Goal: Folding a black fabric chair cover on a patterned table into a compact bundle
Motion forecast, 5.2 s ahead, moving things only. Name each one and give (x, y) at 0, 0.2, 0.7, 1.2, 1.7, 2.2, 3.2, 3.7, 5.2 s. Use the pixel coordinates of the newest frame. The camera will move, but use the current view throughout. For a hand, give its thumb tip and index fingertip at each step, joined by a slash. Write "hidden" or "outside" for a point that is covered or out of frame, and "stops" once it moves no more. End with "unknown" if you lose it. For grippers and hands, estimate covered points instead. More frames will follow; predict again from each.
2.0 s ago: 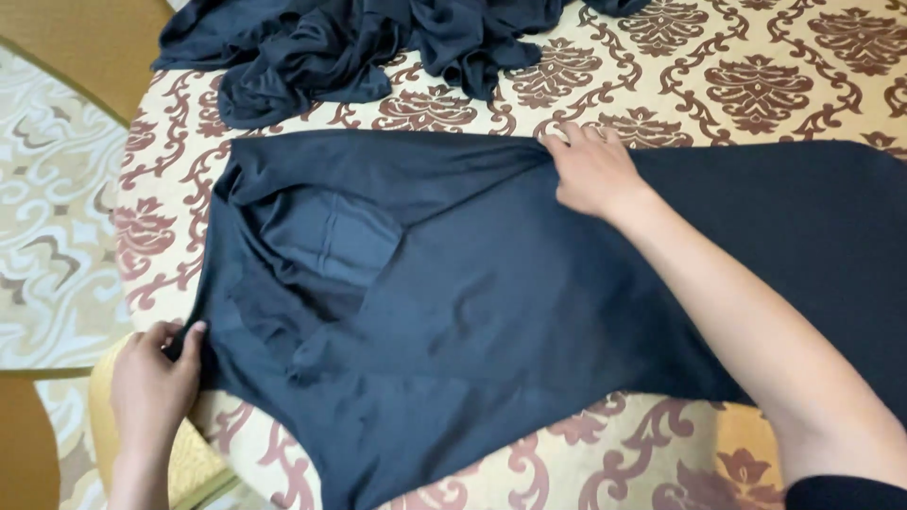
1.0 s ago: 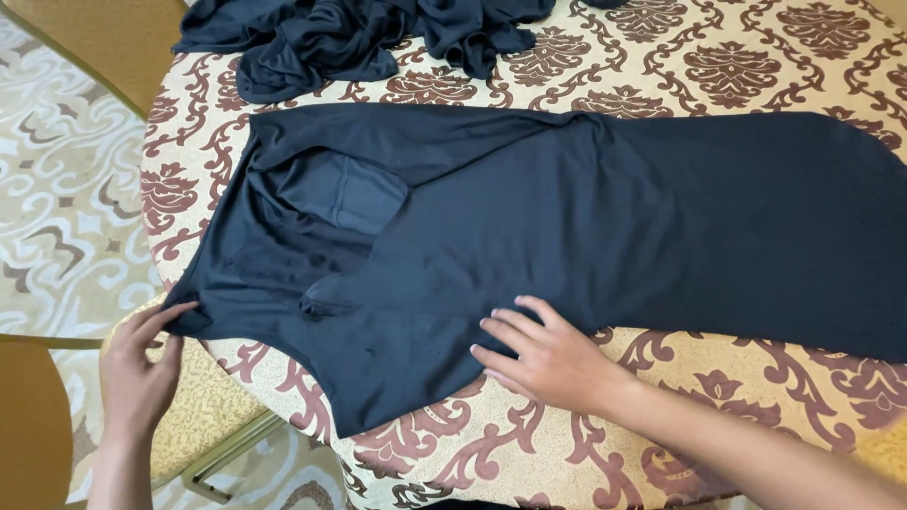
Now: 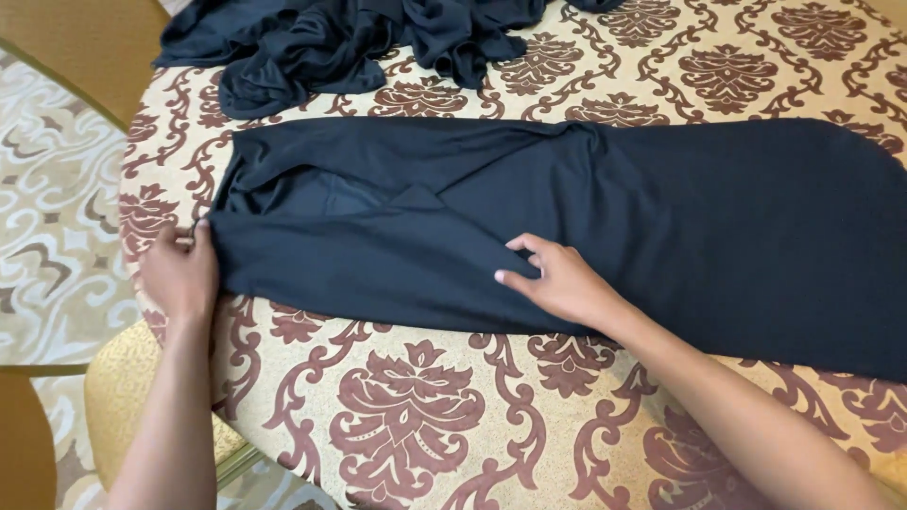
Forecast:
black fabric chair cover: (553, 234) (553, 234) (559, 237) (566, 241) (570, 242) (584, 244) (614, 241) (629, 239) (557, 248)
left hand: (200, 221)/(198, 245) (194, 232)/(179, 255) (252, 234)/(240, 196) (275, 190)/(261, 188) (277, 161)/(210, 168) (274, 143)/(257, 134) (301, 247)/(276, 248) (338, 289)/(367, 255) (298, 365)/(297, 325)
right hand: (497, 277)/(506, 252) (510, 283)/(516, 258) (483, 295)/(466, 239) (472, 321)/(456, 272) (471, 316)/(457, 266) (472, 319)/(457, 268) (474, 321)/(460, 270) (477, 321)/(461, 272) (352, 123)/(359, 123)

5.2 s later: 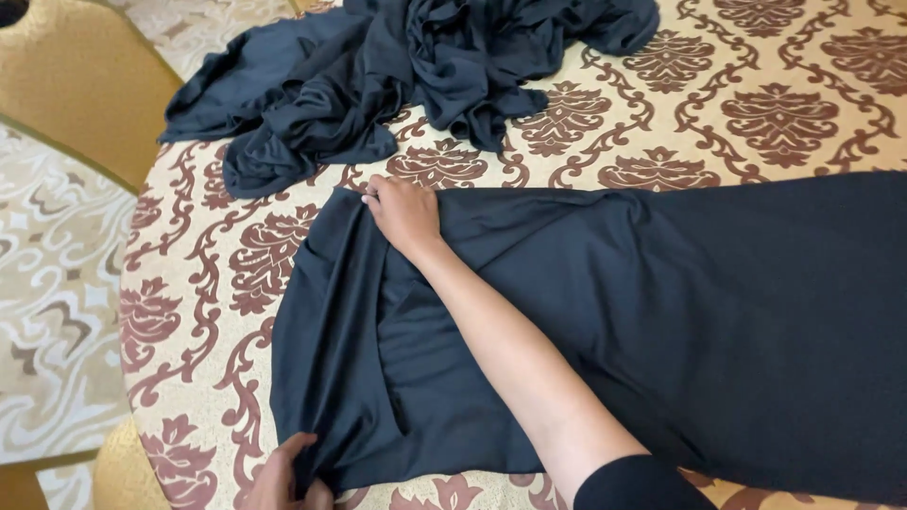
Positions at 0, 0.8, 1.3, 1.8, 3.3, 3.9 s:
black fabric chair cover: (602, 333) (600, 332) (605, 333) (606, 336) (715, 359) (732, 349)
left hand: (315, 491)/(313, 440) (287, 428)/(260, 417) (341, 433)/(293, 432) (285, 458)/(270, 468) outside/(684, 461) outside/(646, 446)
right hand: (366, 198)/(374, 195) (291, 266)/(293, 237) (329, 248)/(291, 235) (325, 226)/(311, 236) (621, 216)/(591, 199) (526, 226)/(514, 190)

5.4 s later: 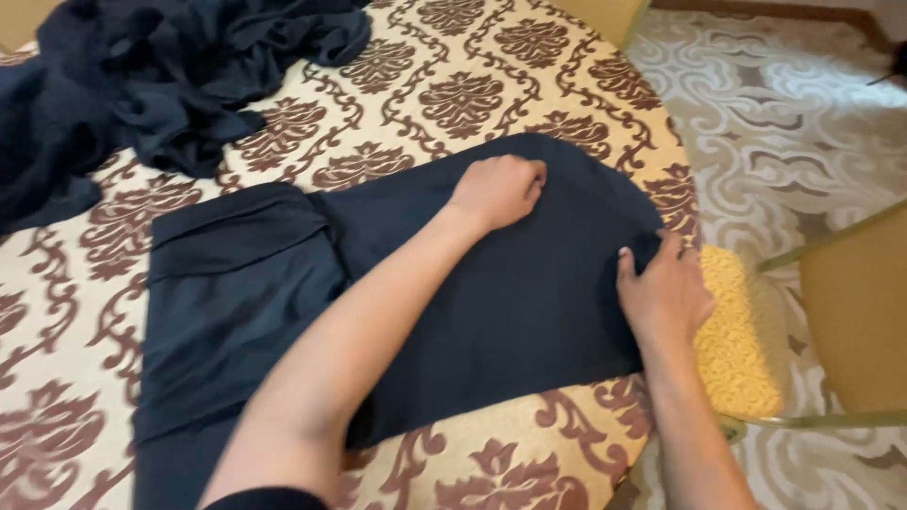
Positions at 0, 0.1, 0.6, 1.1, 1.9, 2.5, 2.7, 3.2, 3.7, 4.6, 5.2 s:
black fabric chair cover: (418, 319) (427, 310) (393, 303) (359, 313) (282, 325) (285, 327) (283, 331) (269, 339) (296, 334) (272, 343) (216, 358)
left hand: (538, 186)/(538, 184) (573, 169)/(571, 166) (618, 168)/(614, 170) (463, 86)/(482, 101) (119, 244)/(148, 218) (181, 234)/(146, 228) (147, 250)/(142, 258) (190, 219)/(189, 203) (379, 186)/(377, 176) (106, 319)/(111, 329) (15, 364)/outside
right hand: (627, 253)/(660, 237) (625, 255)/(655, 240) (625, 278)/(663, 244) (486, 341)/(486, 290) (173, 488)/(113, 488) (273, 470)/(252, 453) (265, 473)/(249, 462) (231, 491)/(200, 428) (290, 497)/(236, 433) (246, 509)/(222, 438) outside/(204, 459)

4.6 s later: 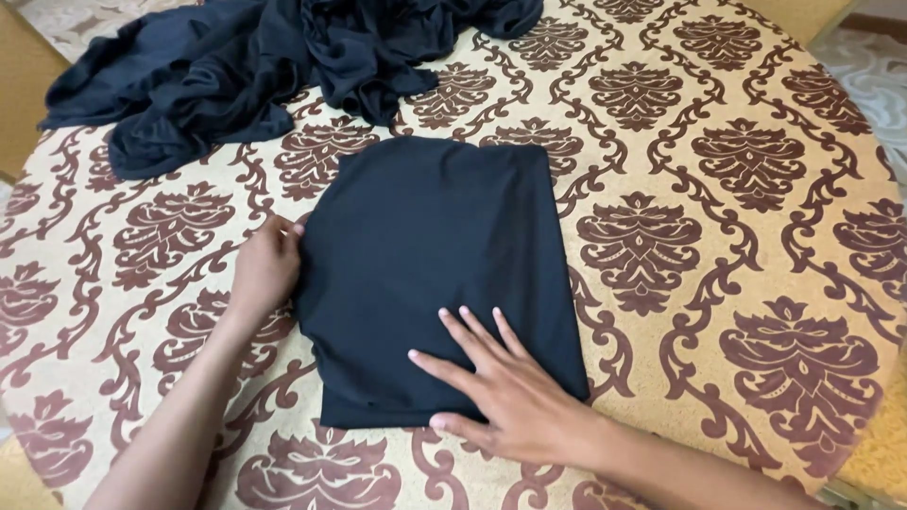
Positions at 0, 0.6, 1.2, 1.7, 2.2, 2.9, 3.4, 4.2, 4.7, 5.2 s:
black fabric chair cover: (439, 283) (395, 284) (376, 286) (368, 290) (364, 287) (360, 293) (373, 300) (495, 361) (496, 354) (486, 364)
left hand: (295, 230)/(295, 239) (228, 250)/(216, 235) (324, 261)/(311, 234) (330, 340)/(321, 289) (334, 436)/(365, 387) (387, 401)/(349, 337) (433, 430)/(457, 428) (356, 433)/(280, 368) (377, 326)/(312, 277) (347, 352)/(330, 276)
right hand: (433, 421)/(409, 354) (425, 435)/(398, 368) (428, 501)/(382, 435) (432, 459)/(401, 391) (471, 430)/(422, 365) (405, 174)/(399, 147) (415, 182)/(451, 146) (641, 312)/(670, 309) (590, 277)/(624, 218) (619, 309)/(599, 218)

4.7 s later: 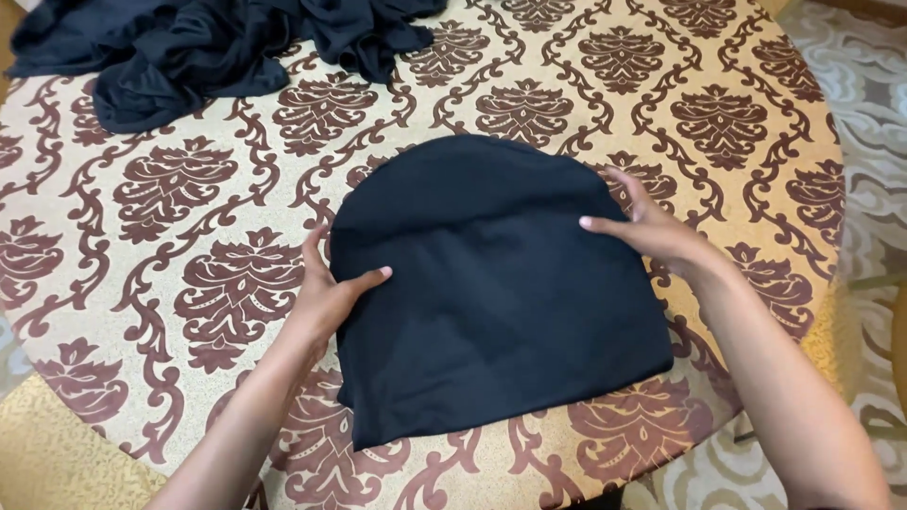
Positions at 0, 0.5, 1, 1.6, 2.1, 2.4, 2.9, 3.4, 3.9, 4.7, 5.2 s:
black fabric chair cover: (496, 290) (489, 297) (491, 325) (488, 325) (505, 353) (493, 313) (492, 315) (488, 313) (493, 320) (502, 332) (453, 325)
left hand: (392, 265)/(324, 224) (367, 288)/(345, 221) (337, 307)/(339, 284) (381, 311)/(372, 269) (354, 359)/(357, 314) (361, 263)/(347, 199) (402, 267)/(389, 230) (494, 401)/(496, 333) (408, 235)/(387, 223) (488, 172)/(468, 166) (550, 303)/(539, 266)
right hand: (578, 222)/(606, 171) (602, 247)/(586, 169) (616, 260)/(609, 231) (583, 266)/(578, 230) (675, 299)/(642, 256) (590, 242)/(583, 202) (557, 231)/(554, 206) (534, 222)/(516, 197) (526, 232)/(521, 209) (599, 295)/(613, 295) (569, 467)/(574, 367)

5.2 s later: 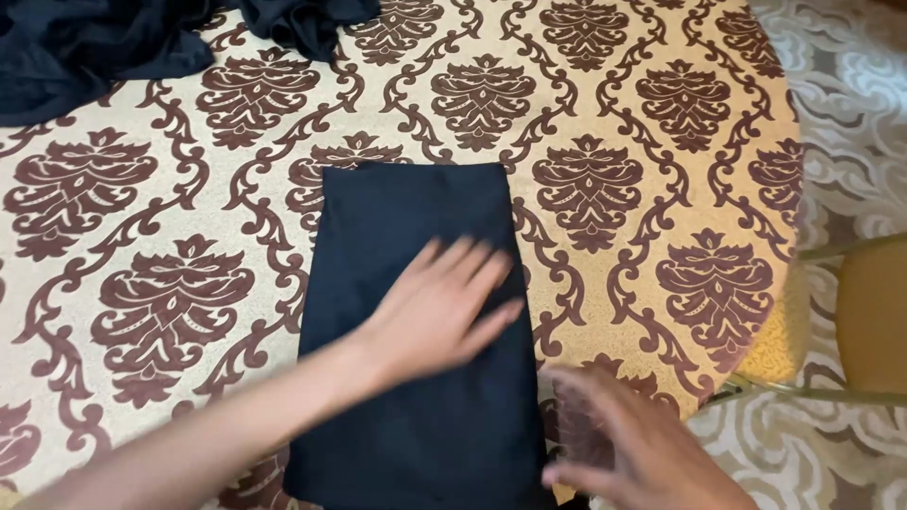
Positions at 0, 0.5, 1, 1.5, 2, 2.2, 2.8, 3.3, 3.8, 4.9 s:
black fabric chair cover: (414, 337) (414, 345) (412, 348) (414, 365) (424, 350) (423, 336) (426, 336) (426, 345) (427, 327) (430, 360)
left hand: (518, 309)/(505, 267) (366, 498)/(347, 448) (300, 502)/(313, 475) outside/(331, 479) (360, 205)/(348, 173) (347, 192)/(344, 173) (361, 216)/(363, 190) (322, 221)/(353, 190) (354, 170)/(349, 161) (344, 268)/(360, 249)
right hand: (542, 477)/(544, 371) outside/(459, 451) outside/(462, 470) (552, 500)/(506, 455) (452, 197)/(444, 173) (469, 195)/(466, 169) (482, 201)/(476, 185) (502, 210)/(478, 180) (476, 170)/(476, 148) (497, 252)/(467, 215)

